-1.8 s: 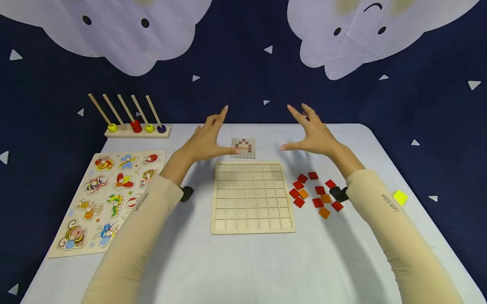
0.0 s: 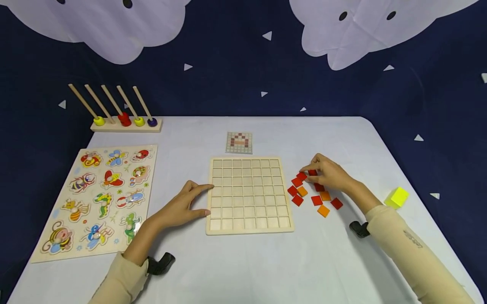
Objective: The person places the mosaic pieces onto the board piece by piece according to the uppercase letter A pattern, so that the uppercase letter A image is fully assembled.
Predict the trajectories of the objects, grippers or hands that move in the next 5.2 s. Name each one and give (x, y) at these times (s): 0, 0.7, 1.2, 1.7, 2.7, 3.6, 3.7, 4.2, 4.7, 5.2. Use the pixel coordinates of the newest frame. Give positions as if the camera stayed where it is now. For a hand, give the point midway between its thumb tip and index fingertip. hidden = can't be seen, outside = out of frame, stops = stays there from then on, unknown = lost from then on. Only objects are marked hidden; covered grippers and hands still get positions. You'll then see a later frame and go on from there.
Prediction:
red square mosaic tile: (301, 176) (301, 170) (272, 164) (252, 164) (245, 163) stops
right hand: (305, 176) (305, 173) (276, 167) (255, 165) (248, 166) (247, 165) (245, 164) (246, 165) (270, 164) (298, 181)

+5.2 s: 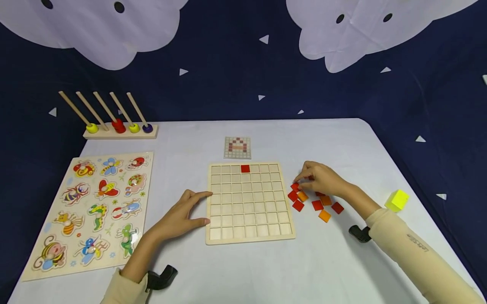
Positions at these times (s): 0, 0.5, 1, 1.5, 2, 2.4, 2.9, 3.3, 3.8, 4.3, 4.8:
red square mosaic tile: (295, 187) (295, 186) (297, 184) (278, 176) (253, 175) (241, 175) (236, 176) stops
right hand: (298, 185) (298, 187) (299, 187) (280, 180) (254, 176) (241, 177) (236, 179) (236, 180) (237, 181) (261, 170) (305, 175)

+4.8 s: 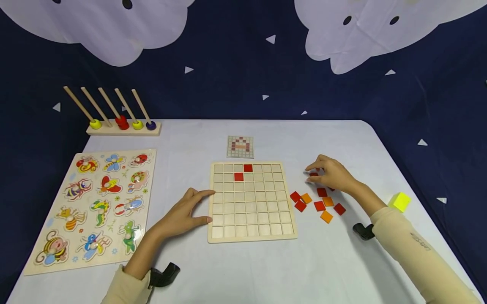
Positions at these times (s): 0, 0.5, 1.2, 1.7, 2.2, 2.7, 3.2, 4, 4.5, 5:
red square mosaic tile: (314, 176) (314, 177) (307, 173) (280, 172) (258, 175) (240, 180) (230, 183) stops
right hand: (308, 176) (317, 179) (310, 176) (283, 175) (261, 178) (241, 182) (232, 185) (230, 189) (255, 182) (294, 192)

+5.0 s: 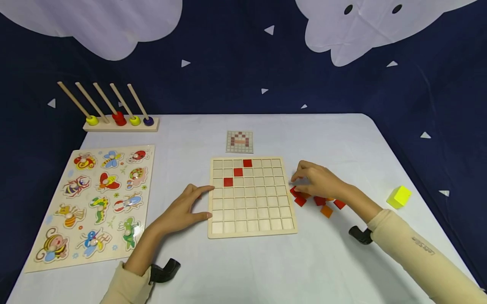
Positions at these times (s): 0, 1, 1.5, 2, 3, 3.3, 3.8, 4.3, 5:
red square mosaic tile: (294, 192) (295, 191) (296, 188) (279, 182) (232, 190) (229, 191) stops
right hand: (294, 187) (298, 192) (298, 191) (281, 185) (233, 192) (231, 194) (231, 194) (272, 195) (307, 206)

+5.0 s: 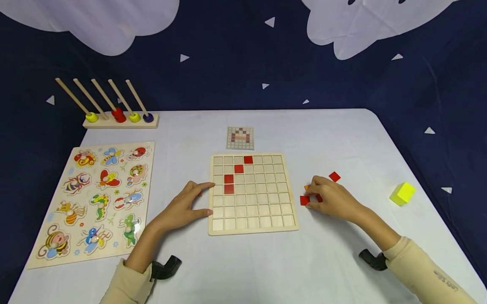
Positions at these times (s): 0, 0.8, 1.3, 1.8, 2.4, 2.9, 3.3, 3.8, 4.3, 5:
red square mosaic tile: (304, 200) (285, 196) (258, 199) (240, 200) (229, 200) stops
right hand: (308, 203) (288, 199) (262, 200) (243, 202) (231, 202) (237, 197) (289, 179) (337, 175) (338, 179) (333, 176)

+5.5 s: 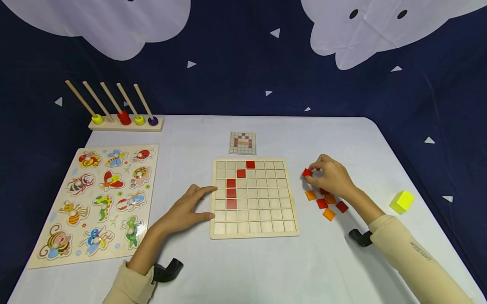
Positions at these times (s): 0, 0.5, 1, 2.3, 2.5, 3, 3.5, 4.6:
red square mosaic tile: (307, 173) (283, 172) (266, 172) (261, 173) stops
red square mosaic tile: (324, 191) hidden hidden hidden hidden (325, 189) (317, 183) (272, 181)
right hand: (310, 175) (284, 175) (267, 174) (299, 179) (313, 185) (324, 192) (316, 187) (271, 184)

